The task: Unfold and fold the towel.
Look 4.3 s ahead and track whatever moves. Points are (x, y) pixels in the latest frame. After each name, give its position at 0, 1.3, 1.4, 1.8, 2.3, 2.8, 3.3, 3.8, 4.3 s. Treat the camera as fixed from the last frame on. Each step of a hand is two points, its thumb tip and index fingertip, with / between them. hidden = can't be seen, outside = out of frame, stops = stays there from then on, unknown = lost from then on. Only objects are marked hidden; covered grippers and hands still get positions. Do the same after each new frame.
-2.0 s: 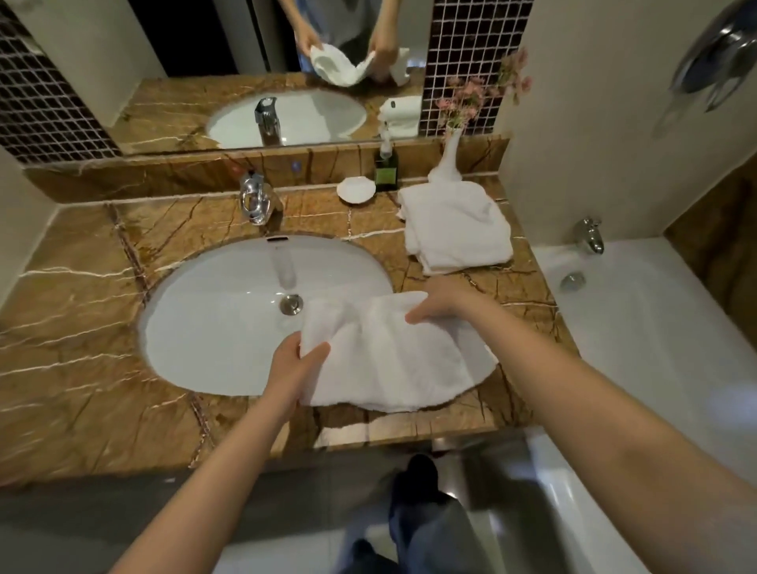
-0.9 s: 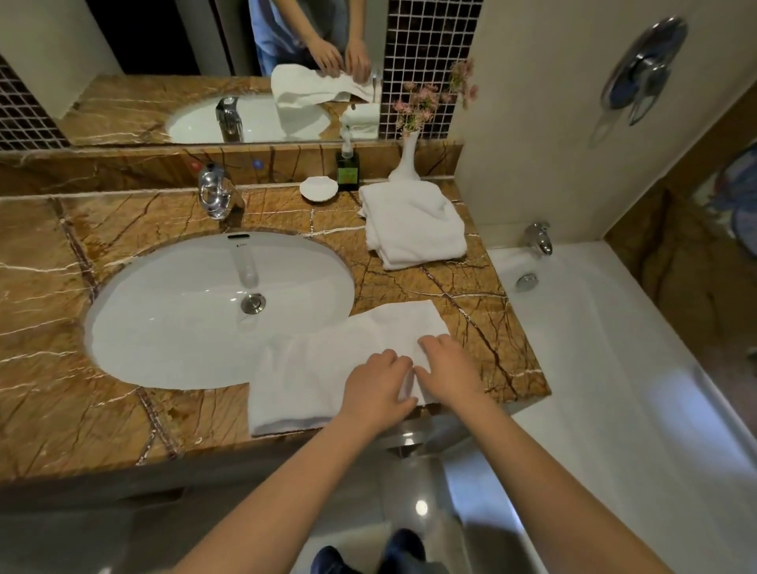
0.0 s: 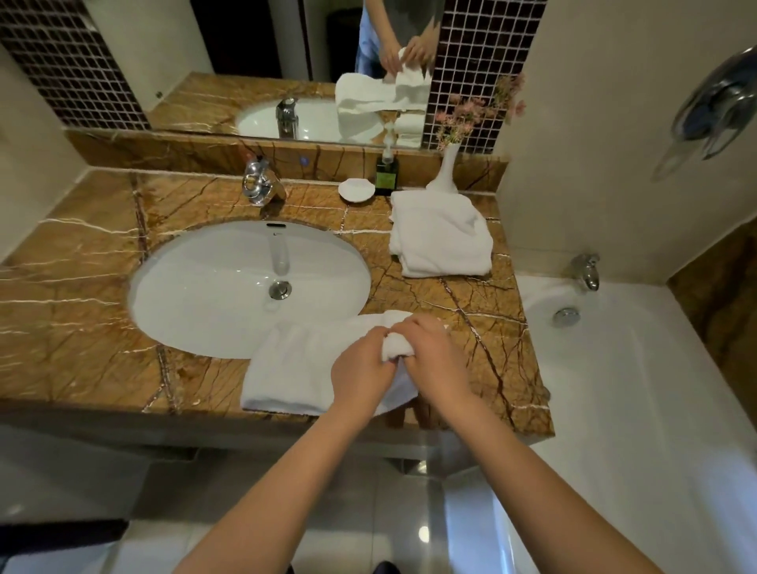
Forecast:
white hand towel: (329, 363) (235, 368) (235, 368) (232, 365) (226, 366) (235, 369) (221, 370) (236, 370) (250, 373)
left hand: (394, 339)/(391, 329) (42, 346)/(52, 327) (42, 350)/(49, 341) (53, 363)/(40, 329) (208, 374)/(227, 349) (211, 401)/(228, 378) (348, 390)/(362, 369) (381, 394)/(395, 370) (388, 367)/(399, 348)
right hand: (405, 348)/(390, 327) (119, 387)/(125, 343) (119, 394)/(124, 348) (136, 405)/(129, 360) (270, 420)/(279, 379) (282, 414)/(289, 384) (412, 396)/(409, 358) (428, 393)/(409, 381) (445, 374)/(456, 357)

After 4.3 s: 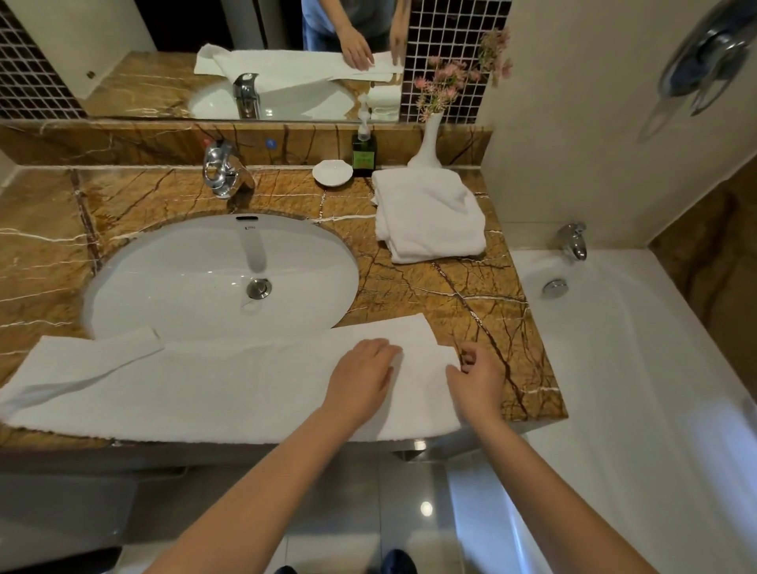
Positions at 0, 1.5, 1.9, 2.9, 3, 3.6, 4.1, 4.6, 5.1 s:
white hand towel: (237, 388) (243, 384) (252, 380) (330, 373) (328, 374) (324, 373) (347, 369) (334, 372) (338, 377)
left hand: (389, 364)/(399, 343) (362, 336)/(344, 335) (354, 325)/(330, 341) (349, 336)/(334, 343) (350, 330)/(330, 344) (323, 329)/(310, 319) (226, 349)/(206, 358) (160, 362)/(175, 354) (164, 389)/(169, 384)
right hand: (450, 366)/(460, 346) (416, 311)/(427, 309) (441, 301)/(440, 313) (431, 332)/(423, 323) (407, 352)/(406, 333) (409, 350)/(408, 325) (404, 354)/(409, 328) (400, 353)/(409, 328) (273, 359)/(275, 336)

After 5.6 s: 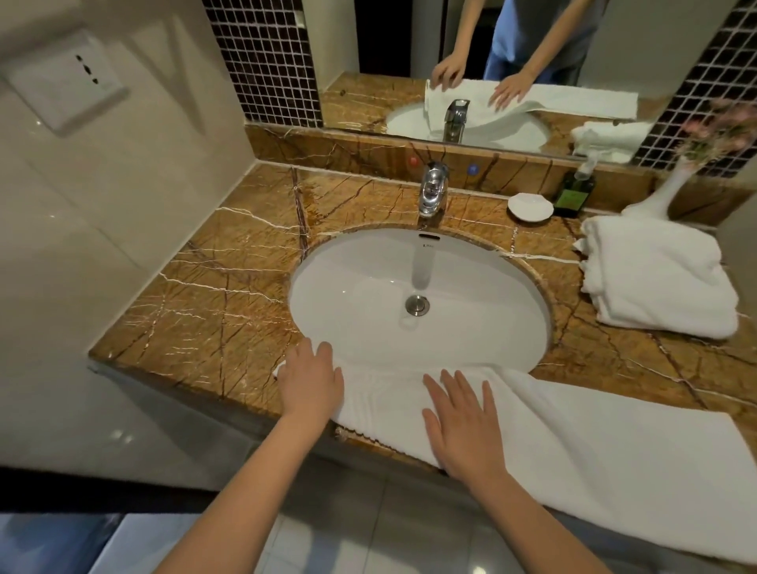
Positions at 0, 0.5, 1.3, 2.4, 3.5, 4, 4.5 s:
white hand towel: (518, 440) (519, 441) (472, 434) (436, 428) (423, 415) (424, 408) (410, 407)
left hand: (334, 366)/(327, 356) (314, 361)/(324, 336) (286, 355)/(278, 347) (279, 341)/(273, 339) (270, 338)/(265, 336) (250, 372)/(246, 372) (222, 381)/(212, 397)
right hand: (432, 405)/(433, 391) (422, 408)/(425, 393) (361, 380)/(360, 381) (293, 340)/(291, 324) (293, 312)/(287, 309) (283, 309)/(295, 318) (279, 309)/(277, 319)

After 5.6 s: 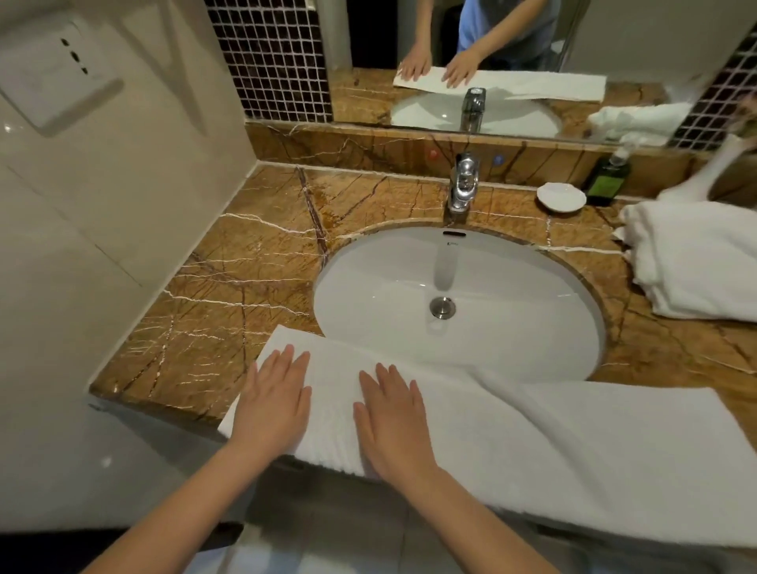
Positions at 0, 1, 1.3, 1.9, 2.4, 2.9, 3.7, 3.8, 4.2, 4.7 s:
white hand towel: (491, 438) (488, 430) (489, 433) (491, 434) (484, 433) (488, 427) (481, 433) (483, 434) (493, 436) (493, 422)
left hand: (311, 380)/(307, 347) (422, 364)/(417, 362) (427, 377)/(409, 378) (412, 379)/(410, 366) (396, 372)/(374, 378) (407, 406)/(403, 399) (380, 420)/(384, 422) (343, 397)/(356, 386) (296, 379)/(279, 344) (398, 380)/(388, 337)
right hand: (363, 389)/(363, 374) (526, 372)/(525, 372) (516, 383)/(526, 385) (528, 383)/(570, 392) (540, 372)/(575, 388) (512, 403)/(514, 396) (465, 442)/(472, 449) (475, 417)/(471, 423) (530, 390)/(530, 373) (484, 391)/(483, 363)

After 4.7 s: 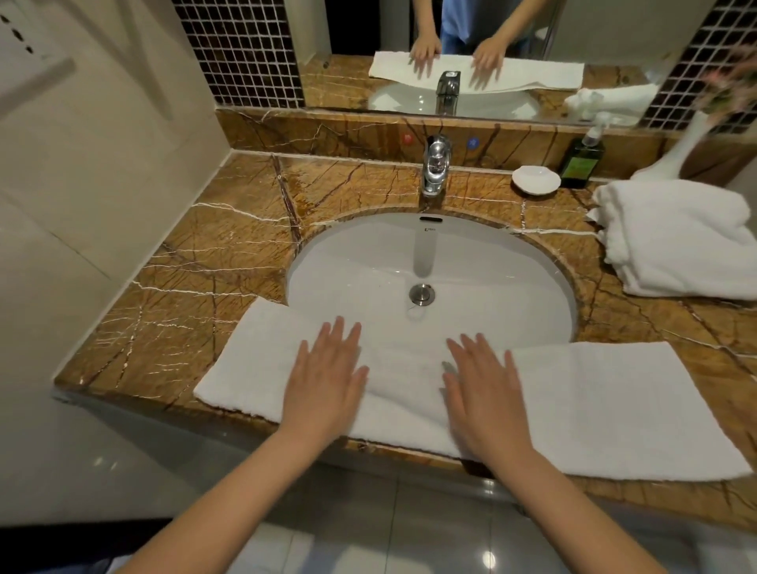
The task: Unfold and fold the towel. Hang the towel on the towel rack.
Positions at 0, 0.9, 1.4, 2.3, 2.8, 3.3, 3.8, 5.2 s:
white hand towel: (459, 402) (455, 407) (458, 411) (459, 412) (458, 413) (452, 402) (469, 415) (422, 235)
left hand: (364, 363)/(355, 321) (372, 387)/(358, 346) (450, 396)/(431, 361) (600, 438)/(583, 406) (538, 401)/(515, 387) (395, 391)/(359, 370) (433, 452)/(408, 462) unknown
right hand: (451, 372)/(452, 345) (415, 407)/(423, 385) (566, 404)/(574, 371) (628, 412)/(631, 385) (575, 418)/(569, 381) (480, 344)/(472, 338) (468, 358)/(473, 357) outside

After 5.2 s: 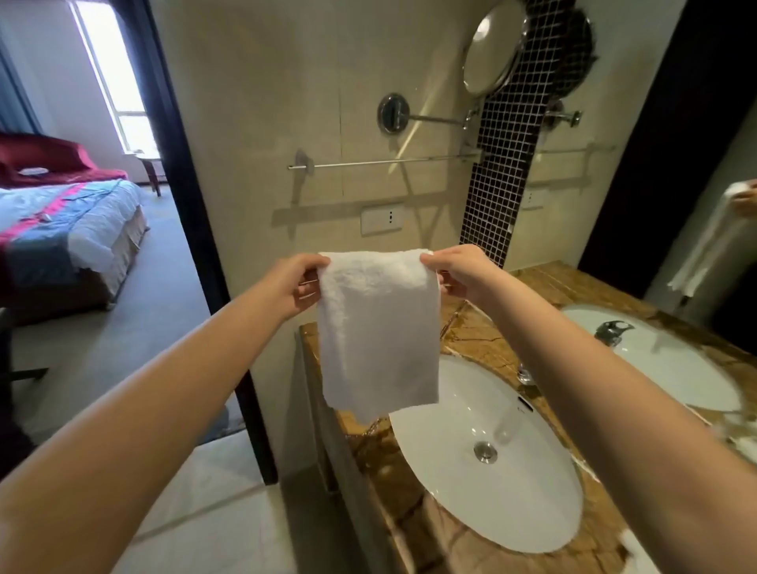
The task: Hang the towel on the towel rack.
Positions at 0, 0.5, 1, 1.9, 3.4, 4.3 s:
white hand towel: (378, 329) (363, 260) (341, 210) (369, 157) (353, 125) (346, 191)
left hand: (329, 265)/(325, 265) (315, 153)/(316, 147) (302, 123)/(296, 123) (332, 80)/(327, 74) (311, 44)/(306, 37) (317, 142)/(311, 136)
right hand: (419, 261)/(420, 271) (409, 165)/(410, 177) (385, 122)/(391, 134) (406, 78)/(408, 82) (383, 46)/(383, 46) (378, 136)/(377, 135)

